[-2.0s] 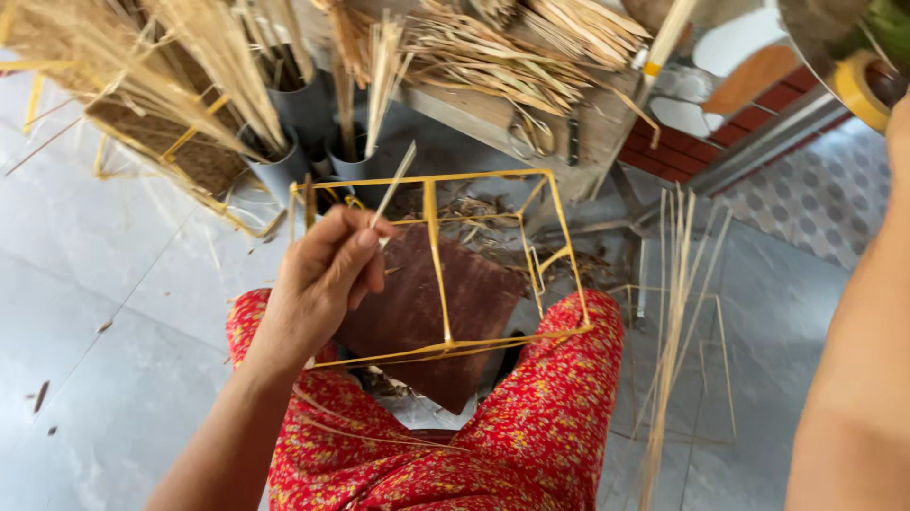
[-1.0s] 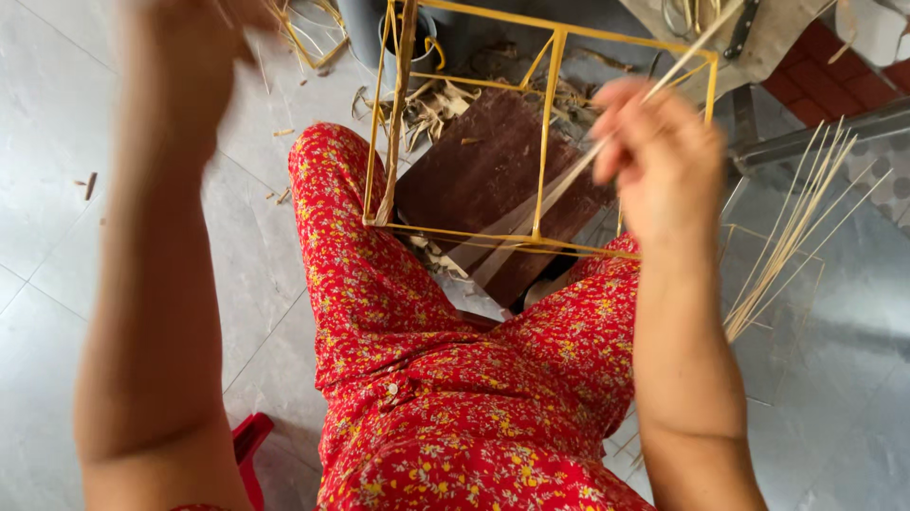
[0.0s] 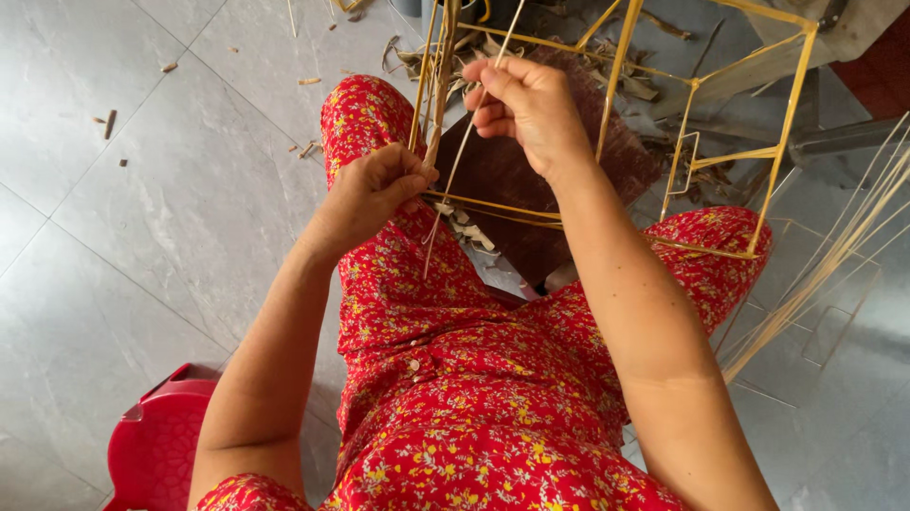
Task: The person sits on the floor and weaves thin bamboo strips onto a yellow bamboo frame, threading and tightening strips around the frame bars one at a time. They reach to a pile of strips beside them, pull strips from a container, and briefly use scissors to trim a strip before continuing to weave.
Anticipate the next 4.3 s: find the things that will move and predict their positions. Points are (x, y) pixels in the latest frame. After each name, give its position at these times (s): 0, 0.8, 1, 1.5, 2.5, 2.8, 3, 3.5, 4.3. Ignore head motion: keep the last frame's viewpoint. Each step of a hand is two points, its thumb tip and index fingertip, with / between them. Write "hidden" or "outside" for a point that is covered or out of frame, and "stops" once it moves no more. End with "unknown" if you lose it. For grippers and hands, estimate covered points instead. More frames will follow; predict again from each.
pair of thin bamboo strips: (476, 106) (445, 123) (444, 126) (435, 152) (430, 151) (444, 142) (441, 149) (430, 149) (427, 145)
flat brown dried fiber strip: (444, 78) (444, 78) (444, 78) (444, 78) (444, 78) (458, 76) (449, 105) (465, 221) (466, 148)
left hand: (424, 180)/(423, 181) (423, 178)/(419, 174) (424, 178)/(417, 173) (426, 177)/(411, 165) (418, 176)/(429, 147) (420, 178)/(435, 173) (424, 180)/(434, 186) stops
right hand: (495, 63)/(479, 66) (441, 122)/(423, 120) (439, 124)/(423, 122) (463, 142)/(462, 132) (434, 226)/(414, 218) (432, 179)/(433, 138) (428, 170)/(425, 155) (471, 237)/(462, 248) (461, 216)/(471, 168)

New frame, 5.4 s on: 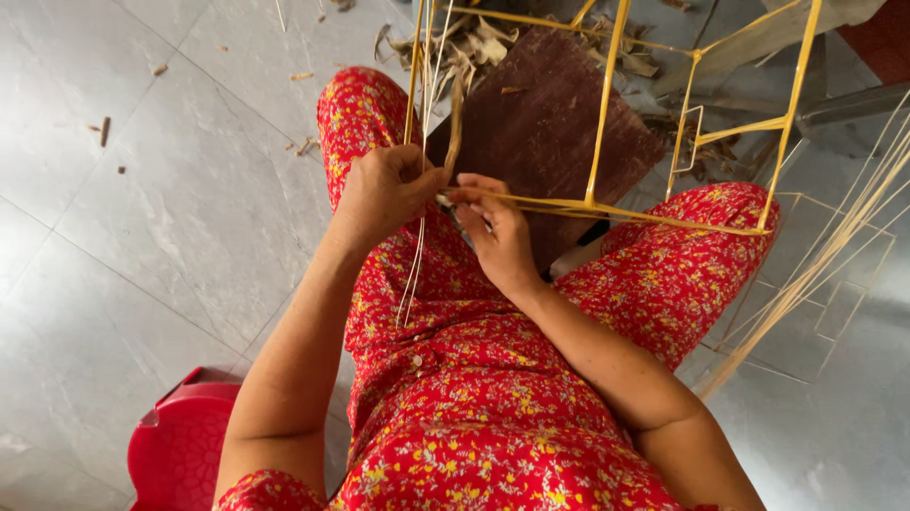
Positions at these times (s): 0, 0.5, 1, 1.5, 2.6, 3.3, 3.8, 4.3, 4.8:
yellow box-shaped frame: (604, 105) (606, 106) (609, 107) (578, 91) (570, 99) (605, 120) (609, 124) (610, 123) (612, 109)
pair of thin bamboo strips: (425, 135) (420, 134) (435, 131) (423, 112) (410, 114) (434, 149) (436, 152) (436, 151) (436, 140)
flat brown dried fiber strip: (456, 121) (455, 209) (481, 107) (464, 79) (457, 90) (471, 101) (467, 120) (468, 115) (482, 92)
thin pale bamboo strip: hidden hidden hidden hidden (890, 378) (612, 125) (465, 163) stops
left hand: (444, 171)/(426, 189) (427, 165)/(421, 163) (439, 182)/(430, 165) (424, 175)/(419, 189) (417, 177)/(418, 176) (447, 164)/(442, 170) (451, 166)/(446, 172) (450, 165)/(446, 171) (449, 170)/(439, 160)
right hand: (459, 207)/(454, 186) (458, 224)/(454, 236) (524, 67)/(491, 71) (858, 268)/(853, 260) (866, 391)/(875, 386) (799, 60)/(794, 65) (504, 63)/(500, 78) (485, 84)/(488, 90) (516, 178)/(503, 178)

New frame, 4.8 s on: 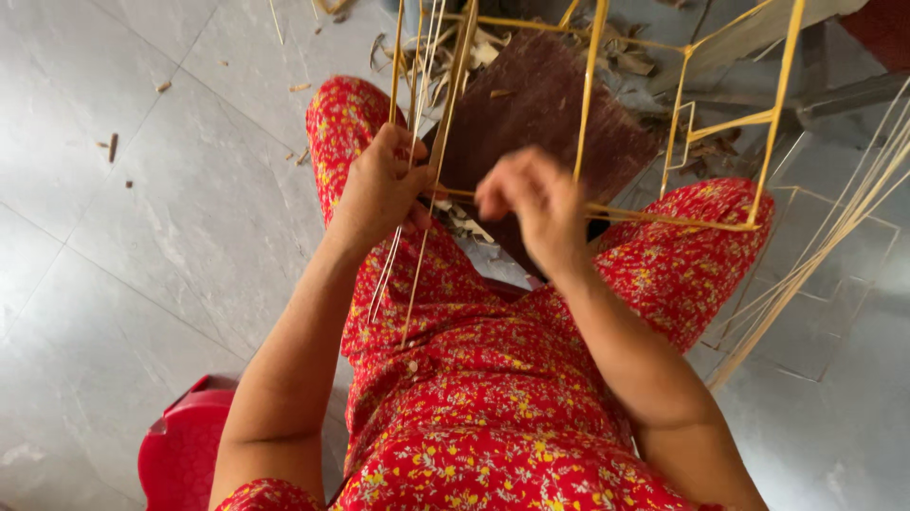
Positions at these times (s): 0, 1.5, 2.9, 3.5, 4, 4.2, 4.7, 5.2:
yellow box-shaped frame: (586, 102) (588, 95) (587, 109) (559, 96) (555, 91) (554, 92) (559, 81) (557, 74)
pair of thin bamboo strips: (414, 142) (418, 143) (423, 144) (404, 128) (407, 122) stops
flat brown dried fiber strip: (455, 92) (479, 113) (482, 128) (463, 126) stops
thin pale bamboo strip: (439, 163) (438, 150) (421, 162) (401, 167) stops
left hand: (428, 171)/(418, 162) (447, 177)/(433, 185) (444, 188)/(435, 169) (425, 190)/(426, 193) stops
right hand: (494, 175)/(482, 176) (485, 210)/(464, 207) (520, 107)/(494, 102) (804, 289)/(803, 285) (734, 307)/(739, 320) (740, 309)/(742, 317) (788, 326)/(780, 322) (764, 318)/(767, 316)

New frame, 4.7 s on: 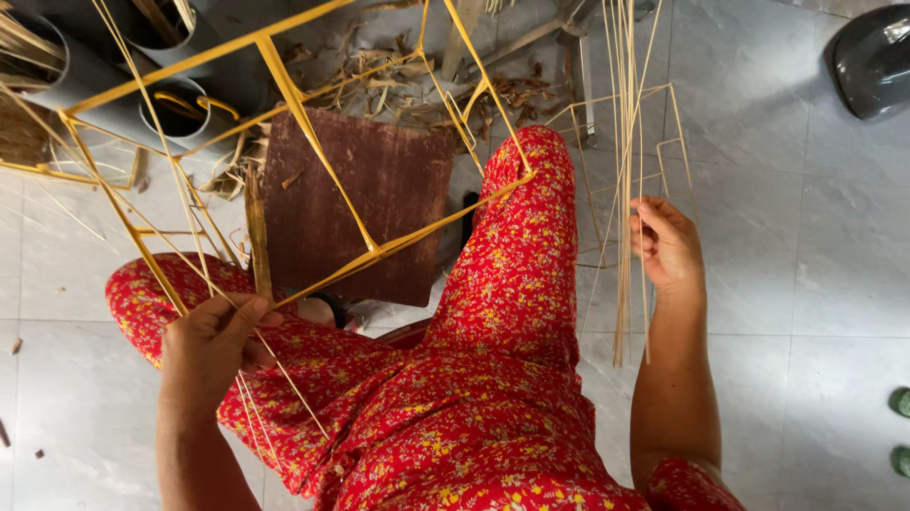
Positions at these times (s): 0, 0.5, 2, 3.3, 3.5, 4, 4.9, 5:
yellow box-shaped frame: (313, 142) (309, 137) (308, 146) (311, 152) (308, 151) (320, 141) (333, 149) (328, 150)
pair of thin bamboo strips: (199, 255) (199, 253) (191, 240) (189, 244) (190, 242) (204, 255) (213, 271) (214, 272)
flat brown dried fiber strip: (257, 230) (257, 225) (252, 236) (253, 240) (254, 236) (259, 228) (253, 207) (251, 208)
thin pale bamboo strip: (220, 294) (225, 291) (214, 303) (218, 304) (219, 303) (231, 276) (240, 261) (241, 258)
thin pale bamboo strip: (641, 185) (645, 172) hidden hidden (642, 175) (587, 116) (276, 172) (269, 182)
left hand: (257, 302)/(265, 304) (256, 300)/(265, 300) (247, 307)/(255, 306) (248, 306)/(257, 306) (249, 308)/(257, 306) (262, 291)/(271, 290) (271, 279)/(276, 282) (273, 278)/(278, 282)
right hand: (643, 206)/(637, 206) (635, 205)/(637, 202) (599, 213)/(613, 215) (601, 206)/(615, 211) (607, 207)/(618, 209) (598, 179)/(600, 171) (258, 96)/(265, 100) (252, 108)/(258, 110)

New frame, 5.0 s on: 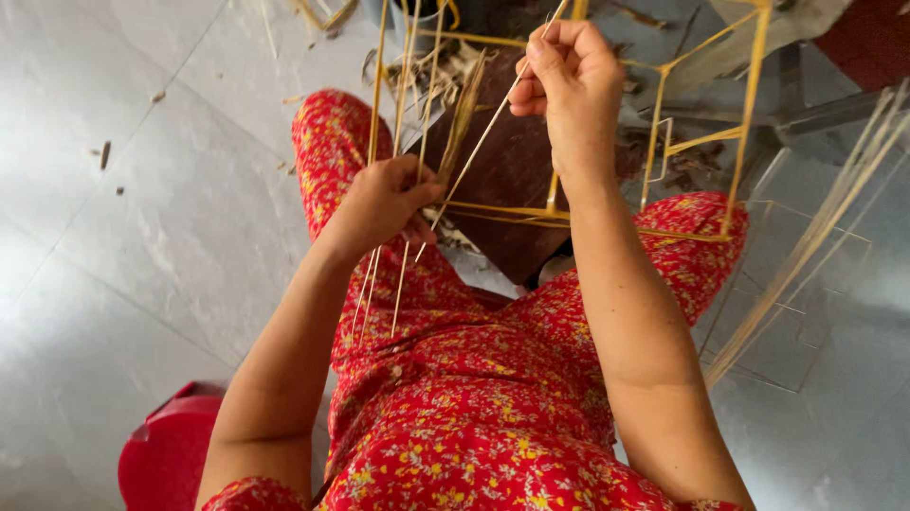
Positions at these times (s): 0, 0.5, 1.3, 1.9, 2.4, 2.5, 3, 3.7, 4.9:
yellow box-shaped frame: (559, 114) (563, 124) (560, 134) (561, 126) (563, 125) (563, 125) (564, 124) (563, 125) (554, 131)
flat brown dried fiber strip: (461, 121) (456, 125) (454, 135) (455, 153) (469, 219) (470, 228) (480, 127) (468, 207) (475, 148)
thin pale bamboo strip: (422, 156) (424, 164) (424, 169) (421, 166) (430, 158) (431, 157) (428, 160) (434, 162) (410, 175)
thin pale bamboo strip: (500, 109) (460, 156) (454, 169) (455, 168) (446, 161) (444, 161) (447, 162) (447, 165) (432, 171)
left hand: (435, 189)/(433, 195) (436, 186)/(436, 191) (436, 190)/(434, 195) (432, 190)/(442, 186) (442, 186)/(443, 196) (440, 187)/(440, 195) (453, 198)/(439, 202) (453, 192)/(444, 204) (448, 201)/(453, 208)
right hand: (541, 41)/(540, 45) (477, 89)/(478, 93) (468, 114)/(468, 114) (452, 214)/(461, 167) (481, 226)/(475, 242) (486, 235)/(480, 256) (503, 209)/(475, 213) (472, 212)/(464, 209) (547, 164)/(529, 136)

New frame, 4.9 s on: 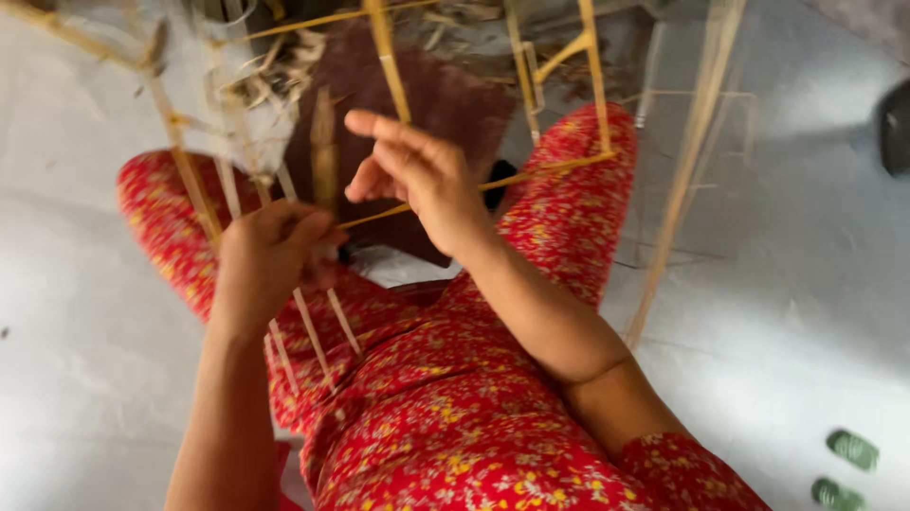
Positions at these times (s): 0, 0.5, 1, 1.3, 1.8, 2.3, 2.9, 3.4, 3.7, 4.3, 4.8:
yellow box-shaped frame: (398, 99) (383, 93) (382, 94) (382, 95) (389, 106) (404, 109) (403, 111) (399, 126) (398, 119) (405, 100) (404, 108)
pair of thin bamboo strips: (232, 199) (217, 173) (216, 178) (216, 180) (224, 193) (243, 193) (245, 196) (250, 200) (248, 198) (246, 189) (246, 196)
flat brown dried fiber strip: (324, 149) (317, 162) (317, 162) (317, 162) (319, 160) (329, 145) (322, 141) (325, 160) (326, 149) (359, 193) (383, 224)
thin pale bamboo strip: (266, 206) (251, 191) (252, 194) (252, 194) (259, 203) (273, 200) (273, 190) (276, 194) (275, 189) stops
thin pale bamboo strip: (289, 192) (275, 190) (276, 193) (277, 194) (283, 202) (300, 184) (304, 181) (310, 190) (308, 185) (308, 175) (310, 171)
thin pale bamboo strip: hidden hidden hidden (689, 182) (725, 181) (598, 161) (342, 163) (343, 191) (340, 187) (339, 169) (326, 176)
left hand: (320, 215)/(331, 220) (312, 217)/(319, 226) (312, 220)/(315, 227) (312, 218)/(318, 227) (314, 218)/(321, 224) (328, 207)/(327, 209) (329, 204)/(326, 208) (331, 202)/(326, 202) (331, 201)/(325, 200) (328, 205)/(343, 193) (334, 199)/(339, 207)
right hand: (393, 144)/(365, 120) (678, 209)/(685, 207) (654, 215)/(664, 219) (666, 219)/(669, 223) (705, 219)/(710, 213) (766, 81)/(741, 118) (336, 60)/(337, 72) (326, 112)/(330, 118) (365, 115)/(362, 121) (342, 210)/(325, 166) (401, 227)/(406, 251)

